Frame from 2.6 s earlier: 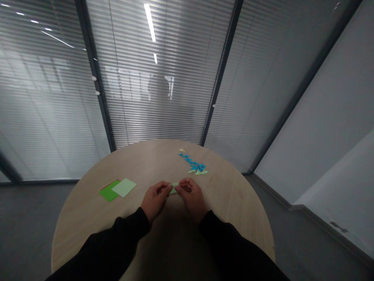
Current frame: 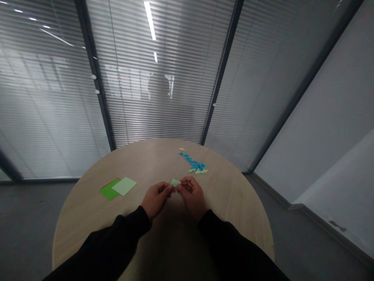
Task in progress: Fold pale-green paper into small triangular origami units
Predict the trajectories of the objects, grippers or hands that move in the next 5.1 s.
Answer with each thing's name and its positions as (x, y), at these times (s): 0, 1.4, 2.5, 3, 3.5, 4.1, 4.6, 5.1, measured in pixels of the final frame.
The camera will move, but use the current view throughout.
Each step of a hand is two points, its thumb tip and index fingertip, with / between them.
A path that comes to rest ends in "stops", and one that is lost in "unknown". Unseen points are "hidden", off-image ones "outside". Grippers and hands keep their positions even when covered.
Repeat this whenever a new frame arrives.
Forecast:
right hand: (178, 185)/(182, 183) (176, 187)/(176, 183) (178, 191)/(174, 192) (179, 187)/(177, 185) (174, 188)/(177, 192) (176, 184)/(174, 192) (174, 187)/(175, 191) (175, 187)/(175, 185)

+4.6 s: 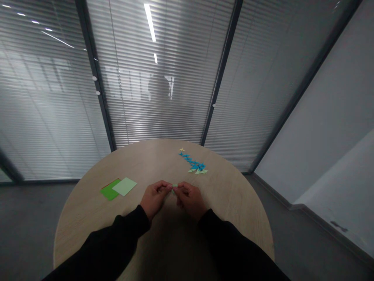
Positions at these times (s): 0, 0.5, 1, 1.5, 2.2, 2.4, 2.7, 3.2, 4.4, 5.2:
right hand: (174, 187)/(175, 191) (175, 187)/(175, 185) (176, 187)/(178, 186) (177, 186)/(179, 187) (177, 187)/(180, 186) (177, 188)/(181, 188) (176, 188)/(180, 186) (175, 188)/(175, 189) (175, 188)/(177, 185) (175, 191)/(175, 191)

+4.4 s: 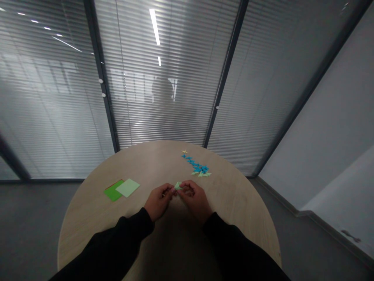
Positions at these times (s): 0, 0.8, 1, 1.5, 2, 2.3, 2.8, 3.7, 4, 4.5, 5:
folded pale-green paper: (178, 186) (178, 187) (177, 189) (174, 192) (173, 192) (175, 192) (177, 188) (180, 191) (177, 190) (179, 191) (178, 193)
left hand: (175, 188)/(176, 194) (176, 190)/(178, 196) (177, 189)/(179, 192) (175, 188)/(178, 189) (173, 187)/(175, 187) (174, 185)/(177, 187) (177, 191)/(179, 184) (175, 191)/(177, 186) (176, 191)/(177, 187) (177, 192)/(179, 190) (178, 190)/(179, 190)
right hand: (178, 191)/(180, 187) (178, 193)/(177, 193) (176, 195)/(174, 197) (178, 196)/(175, 194) (177, 198)/(173, 196) (177, 198)/(175, 199) (180, 191)/(181, 193) (178, 192)/(178, 188) (179, 192)/(180, 190) stops

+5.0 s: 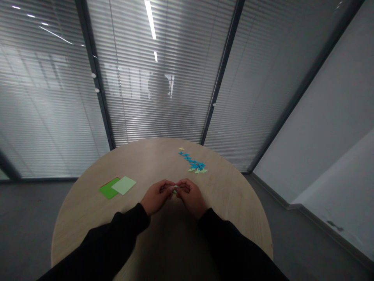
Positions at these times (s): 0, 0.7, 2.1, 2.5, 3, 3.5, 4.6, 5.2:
folded pale-green paper: (175, 190) (173, 187) (172, 184) (171, 184) (172, 184) (172, 183) (175, 185) (173, 186)
left hand: (175, 187)/(176, 187) (172, 183)/(173, 184) (173, 187)/(172, 181) (173, 186)/(171, 180) (172, 185)/(171, 180) (173, 185)/(171, 181) (175, 185)/(173, 181) (176, 188)/(174, 184)

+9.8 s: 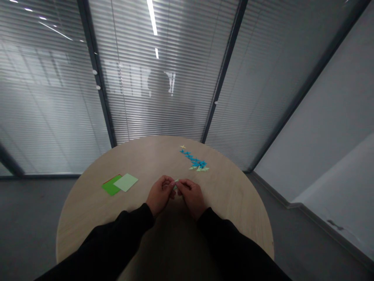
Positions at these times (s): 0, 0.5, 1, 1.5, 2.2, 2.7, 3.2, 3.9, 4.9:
right hand: (177, 182)/(176, 185) (176, 182)/(176, 183) (179, 181)/(179, 186) (178, 182)/(179, 186) (180, 182)/(180, 185) (180, 182)/(180, 187) (183, 178)/(182, 186) (178, 185)/(178, 185) (181, 182)/(178, 181)

